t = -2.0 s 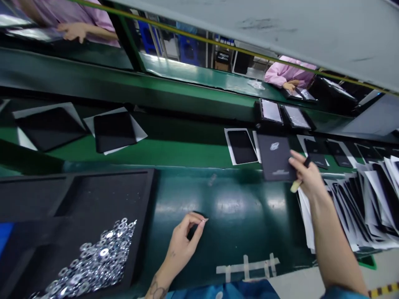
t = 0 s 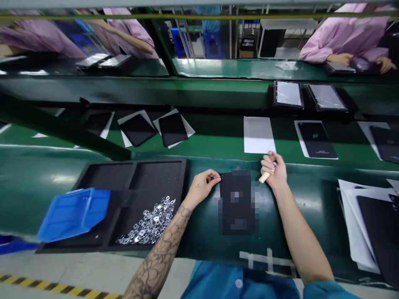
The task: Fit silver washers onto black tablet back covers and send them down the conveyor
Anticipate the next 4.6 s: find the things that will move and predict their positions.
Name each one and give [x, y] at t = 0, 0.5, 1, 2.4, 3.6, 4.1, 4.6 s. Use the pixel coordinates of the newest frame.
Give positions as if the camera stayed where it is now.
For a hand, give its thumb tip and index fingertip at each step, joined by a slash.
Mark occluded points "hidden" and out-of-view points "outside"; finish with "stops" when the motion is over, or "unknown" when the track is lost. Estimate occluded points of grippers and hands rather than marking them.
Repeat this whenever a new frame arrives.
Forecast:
black tablet back cover: [238, 203] [238, 203] [238, 203] [238, 203] [240, 202] [269, 164] [288, 132]
black pen-like tool with cream tip: [269, 171] [268, 168] [265, 170] [219, 172] hidden [297, 187] [291, 141]
small silver washer: [221, 178] [222, 174] hidden hidden hidden [248, 136] hidden
left hand: [220, 178]/[219, 179] [223, 175]/[220, 173] [231, 176]/[230, 167] [167, 199]/[171, 200] [234, 229]/[239, 230] [221, 204]/[225, 206] [213, 221]/[219, 220]
right hand: [271, 150]/[269, 156] [269, 151]/[266, 157] [260, 154]/[265, 169] [207, 170]/[219, 179] unknown

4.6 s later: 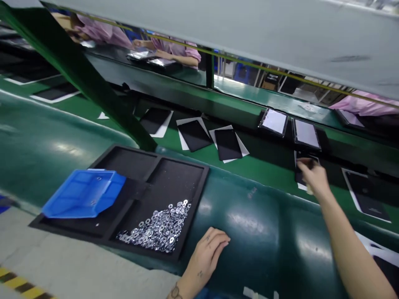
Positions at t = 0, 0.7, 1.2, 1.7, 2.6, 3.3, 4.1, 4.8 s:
black tablet back cover: [306, 169] [343, 185] stops
black tablet back cover: [228, 144] [241, 152] hidden hidden [245, 219] stops
black pen-like tool with cream tip: [310, 179] [255, 158] hidden hidden [271, 208] [259, 199] [238, 184] [234, 184]
left hand: [223, 244]/[230, 244] [227, 242]/[234, 239] [225, 241]/[231, 240] [223, 218]/[222, 221] [235, 192]/[229, 191] [228, 192]/[234, 182] [222, 183]/[221, 180] [188, 203]/[189, 205]
right hand: [296, 163]/[297, 161] [250, 158]/[253, 156] unknown

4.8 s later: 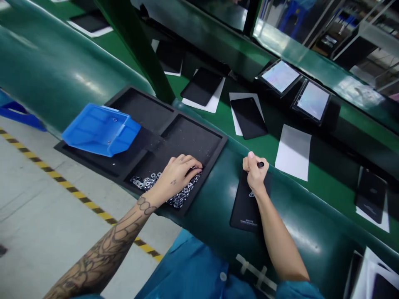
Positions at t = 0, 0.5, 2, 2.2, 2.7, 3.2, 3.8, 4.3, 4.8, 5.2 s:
black tablet back cover: [249, 199] [249, 199] [249, 199] [255, 202] [323, 177] [322, 167] [335, 178] stops
black tablet back cover: [249, 117] [249, 117] [249, 117] [249, 117] [249, 117] [249, 117] [295, 138] [292, 209] [254, 205] [253, 201]
black pen-like tool with cream tip: [257, 165] [260, 168] [292, 209] [279, 224] [350, 214] [303, 165] [315, 165] [289, 253] [290, 218] [290, 199]
small silver washer: hidden hidden [251, 172] [251, 171] [319, 147] hidden hidden hidden hidden hidden
left hand: [202, 169]/[202, 170] [195, 161]/[195, 161] [238, 212]/[241, 212] [250, 216]/[252, 216] [234, 198]/[237, 194] [238, 203]/[244, 203] [239, 207]/[249, 210] unknown
right hand: [251, 154]/[253, 171] [251, 156]/[253, 173] [282, 199]/[279, 196] [274, 215]/[275, 203] [343, 192]/[337, 181] [297, 154]/[299, 151] [314, 149]/[309, 146] [291, 245]/[280, 241] [256, 199]/[250, 199] [301, 182]/[294, 183]

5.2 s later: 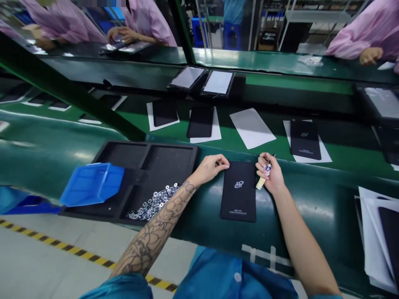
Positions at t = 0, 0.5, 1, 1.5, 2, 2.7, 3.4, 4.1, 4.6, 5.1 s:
black tablet back cover: [239, 191] [239, 191] [239, 191] [239, 191] [239, 191] [239, 191] [239, 191] [239, 191] [253, 173] [276, 158]
black pen-like tool with cream tip: [266, 173] [265, 171] [264, 170] [237, 156] [227, 151] [224, 156] [227, 156] [279, 206] [283, 201] [274, 164]
small silver washer: [228, 165] [229, 163] [228, 163] [228, 164] [228, 164] [228, 164] [228, 164] [228, 164] [238, 149] hidden
left hand: [229, 166]/[228, 167] [230, 165]/[228, 164] [227, 164]/[235, 155] [221, 155]/[218, 150] [169, 196]/[170, 185] [171, 192]/[173, 189] [164, 190]/[167, 191] [231, 202]/[233, 204] [231, 202]/[232, 203] [224, 209]/[226, 210]
right hand: [266, 154]/[263, 158] [263, 153]/[260, 157] [262, 154]/[260, 158] [244, 139]/[243, 161] [227, 137]/[233, 158] [220, 148]/[232, 162] [223, 151]/[232, 163] [261, 187]/[265, 184] [267, 182]/[270, 175] unknown

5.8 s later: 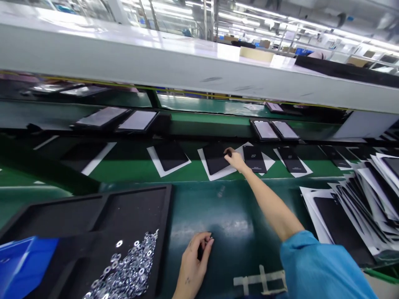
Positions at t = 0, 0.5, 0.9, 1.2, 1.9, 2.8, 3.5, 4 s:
black tablet back cover: [216, 158] [246, 217] [247, 229] stops
black pen-like tool with cream tip: [231, 155] [248, 222] [262, 186] [267, 186] [265, 188] [251, 188] [234, 194] hidden
left hand: [211, 241]/[211, 238] [211, 236]/[214, 234] [217, 215]/[218, 217] [229, 203]/[229, 203] [233, 202]/[232, 202] [232, 201]/[228, 198] [134, 230]/[126, 229] [116, 243]/[111, 242]
right hand: [228, 156]/[225, 154] [233, 233]/[240, 232] [257, 174]/[256, 180] [271, 171]/[270, 175] [267, 171]/[264, 176] [251, 173]/[252, 189] [226, 186]/[235, 201] unknown

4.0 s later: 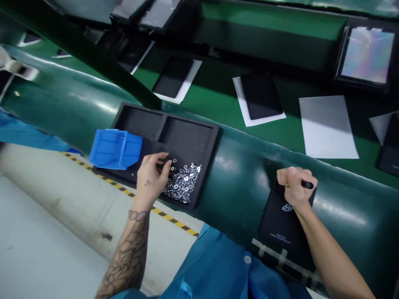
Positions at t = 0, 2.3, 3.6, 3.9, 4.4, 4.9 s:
black tablet back cover: [261, 95] [261, 95] [324, 211] [278, 213] [276, 217] [276, 217]
black pen-like tool with cream tip: hidden [387, 182] [313, 247] [269, 230] [345, 214] [346, 212]
left hand: [171, 162]/[169, 158] [232, 211]/[237, 208] [229, 199]/[232, 198] [240, 188]/[241, 191] [272, 182]/[272, 183] [275, 180]/[272, 180]

